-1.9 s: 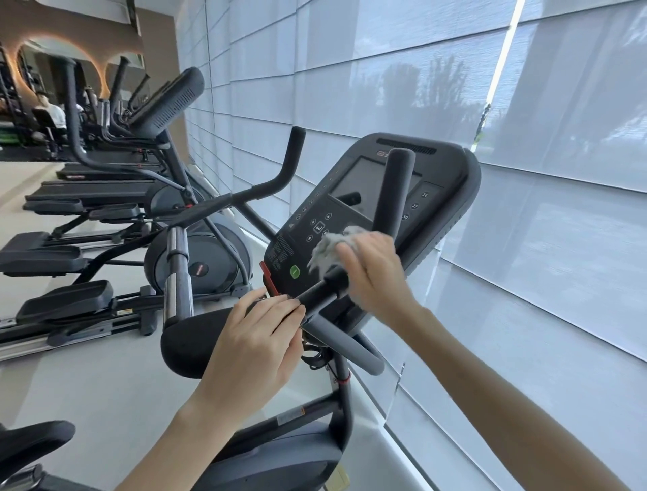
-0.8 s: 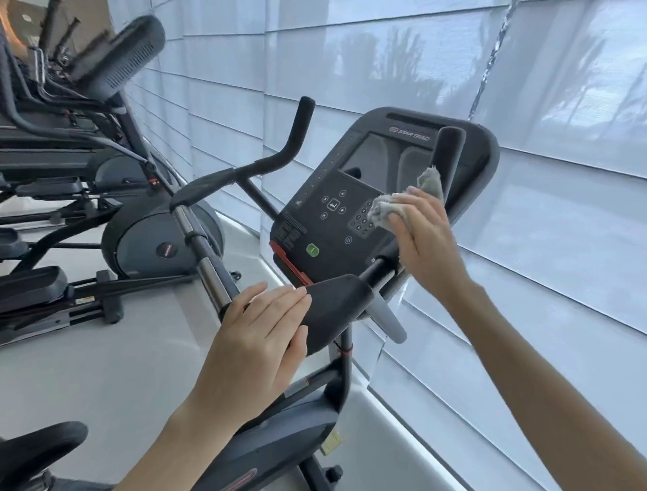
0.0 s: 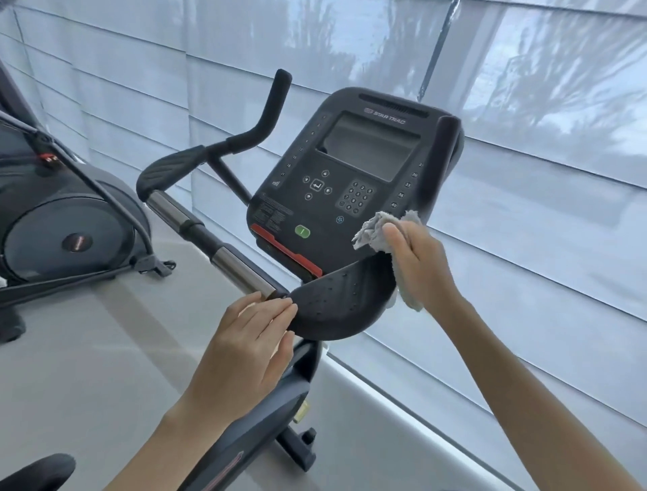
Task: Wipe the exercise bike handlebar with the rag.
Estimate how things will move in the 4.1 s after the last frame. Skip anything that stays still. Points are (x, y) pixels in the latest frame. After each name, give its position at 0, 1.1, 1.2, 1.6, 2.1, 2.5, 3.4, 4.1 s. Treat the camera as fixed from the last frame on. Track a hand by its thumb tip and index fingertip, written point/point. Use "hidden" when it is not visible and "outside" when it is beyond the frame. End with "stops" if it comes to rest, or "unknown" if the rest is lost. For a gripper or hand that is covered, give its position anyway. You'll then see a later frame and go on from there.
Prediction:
light grey rag: (389, 235) (353, 276) (348, 287) (380, 255) (324, 293) (365, 251) (333, 274) (388, 235)
left hand: (292, 325)/(292, 309) (289, 332)/(292, 312) (289, 332)/(291, 310) (288, 331)/(291, 309) (276, 332)/(288, 312) (256, 324)/(269, 298) (249, 328)/(266, 299) (257, 327)/(272, 300)
right hand: (386, 224)/(371, 244) (348, 294)/(336, 287) (342, 311)/(332, 302) (363, 252)/(354, 256) (323, 317)/(309, 306) (355, 254)/(345, 260) (321, 291)/(314, 281) (383, 233)/(376, 235)

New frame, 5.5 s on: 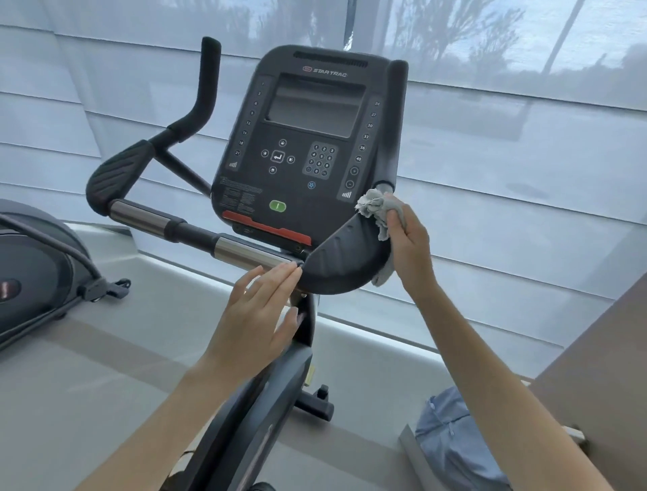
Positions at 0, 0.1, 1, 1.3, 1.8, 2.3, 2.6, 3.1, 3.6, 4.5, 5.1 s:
light grey rag: (380, 213) (381, 217) (300, 288) (364, 192) (333, 240) (382, 198) (353, 223) (355, 209) (292, 245) (238, 238) (272, 262)
left hand: (295, 301)/(296, 270) (295, 302)/(297, 270) (248, 305)/(258, 270) (277, 304)/(286, 271) (292, 304)/(295, 274) (306, 309)/(298, 281) (300, 309)/(297, 279) (247, 291)/(253, 264) (205, 271)/(212, 242) (180, 256)/(192, 233) (179, 257)/(191, 235)
right hand: (388, 215)/(376, 205) (389, 220)/(379, 209) (277, 299)/(280, 284) (371, 184)/(355, 178) (330, 258)/(321, 259) (380, 194)/(374, 210) (347, 241)/(337, 242) (357, 203)/(344, 206) (292, 242)/(281, 252) (213, 221)/(209, 227) (271, 285)/(265, 277)

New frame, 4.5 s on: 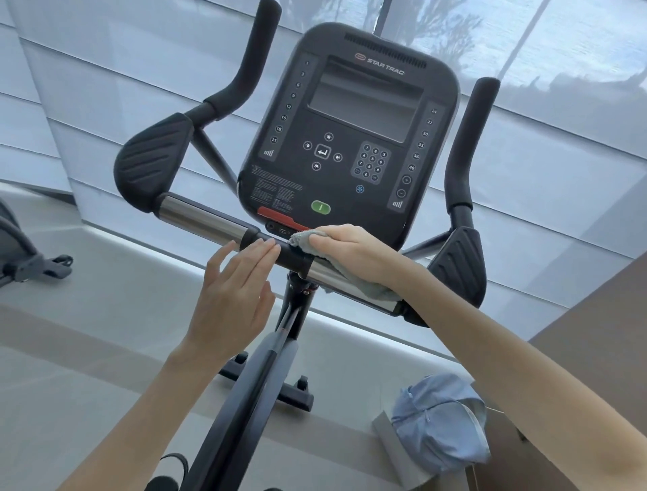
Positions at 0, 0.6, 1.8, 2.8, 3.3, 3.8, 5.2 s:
light grey rag: (334, 259) (383, 292) (363, 278) (310, 267) (363, 286) (263, 251) (282, 257)
left hand: (267, 276)/(272, 247) (263, 277)/(271, 248) (258, 291)/(264, 250) (254, 294)/(265, 251) (252, 295)/(263, 254) (211, 280)/(218, 241) (250, 280)/(250, 240)
right hand: (308, 238)/(294, 241) (390, 320)/(370, 306) (365, 290)/(351, 252) (286, 275)/(304, 244) (344, 303)/(356, 263) (240, 251)/(264, 231) (272, 268)/(281, 231)

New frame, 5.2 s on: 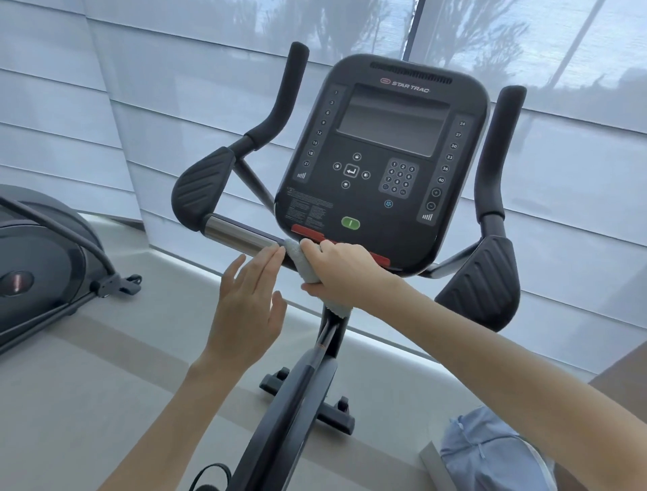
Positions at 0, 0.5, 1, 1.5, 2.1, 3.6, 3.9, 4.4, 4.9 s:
light grey rag: (309, 268) (324, 273) (389, 298) (290, 256) (343, 275) (465, 295) (510, 283) (490, 269) (427, 340)
left hand: (278, 288)/(279, 252) (269, 304)/(272, 265) (293, 311)/(297, 268) (250, 293)/(251, 253) (284, 309)/(290, 265) (356, 317)/(354, 282) (360, 315)/(357, 282) (365, 328)/(364, 288) (342, 346)/(343, 302)
right hand: (300, 278)/(308, 244) (291, 256)/(298, 254) (376, 322)/(379, 270) (283, 272)/(294, 237) (311, 255)/(320, 265) (456, 317)/(443, 291) (514, 289)/(487, 263) (486, 284)/(468, 268) (415, 363)/(398, 342)

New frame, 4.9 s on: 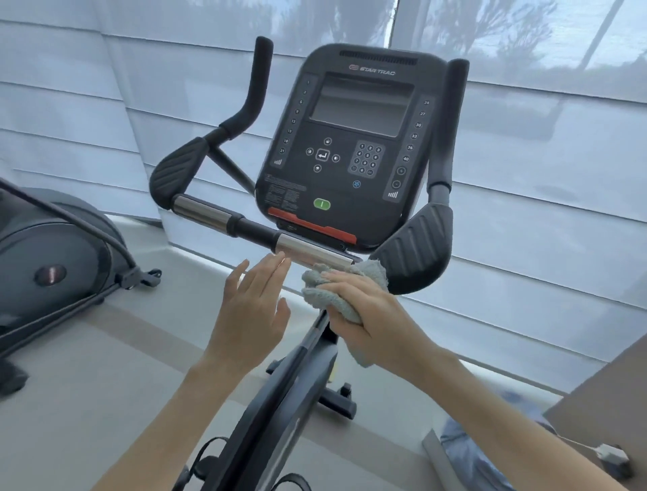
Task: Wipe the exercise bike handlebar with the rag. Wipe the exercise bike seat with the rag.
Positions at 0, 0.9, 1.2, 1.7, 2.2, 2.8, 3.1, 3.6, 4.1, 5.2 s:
light grey rag: (342, 289) outside outside hidden outside outside outside (156, 488) outside outside
left hand: (279, 299)/(283, 262) outside unknown
right hand: (328, 308)/(317, 290) outside unknown

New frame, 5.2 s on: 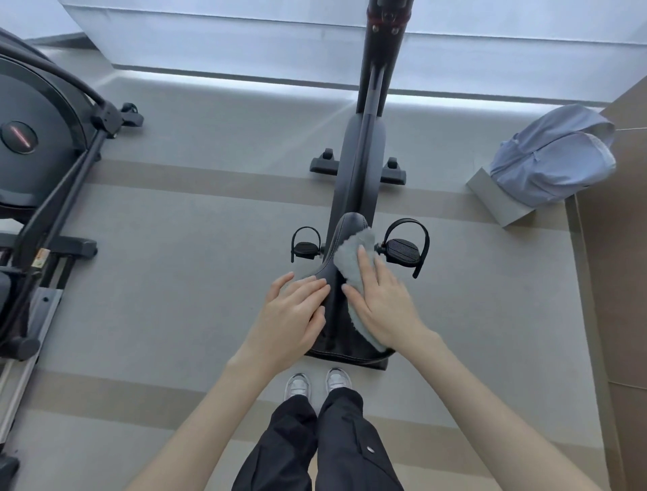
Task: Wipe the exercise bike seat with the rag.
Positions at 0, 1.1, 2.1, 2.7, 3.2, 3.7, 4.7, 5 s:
light grey rag: (360, 273) (354, 253) (380, 306) (355, 267) (381, 306) (388, 308) (366, 337) (315, 321)
left hand: (319, 306)/(324, 292) (315, 306)/(322, 292) (315, 302)/(324, 291) (305, 303)/(322, 292) (330, 287)/(345, 276) (336, 278)/(342, 274) (321, 259)/(342, 260) (322, 259)/(344, 262)
right hand: (344, 281)/(362, 242) (338, 263)/(356, 226) (371, 316)/(387, 279) (347, 268)/(368, 238) (372, 301)/(394, 289) (393, 291)/(386, 298) (354, 320)/(389, 338) (289, 305)/(327, 320)

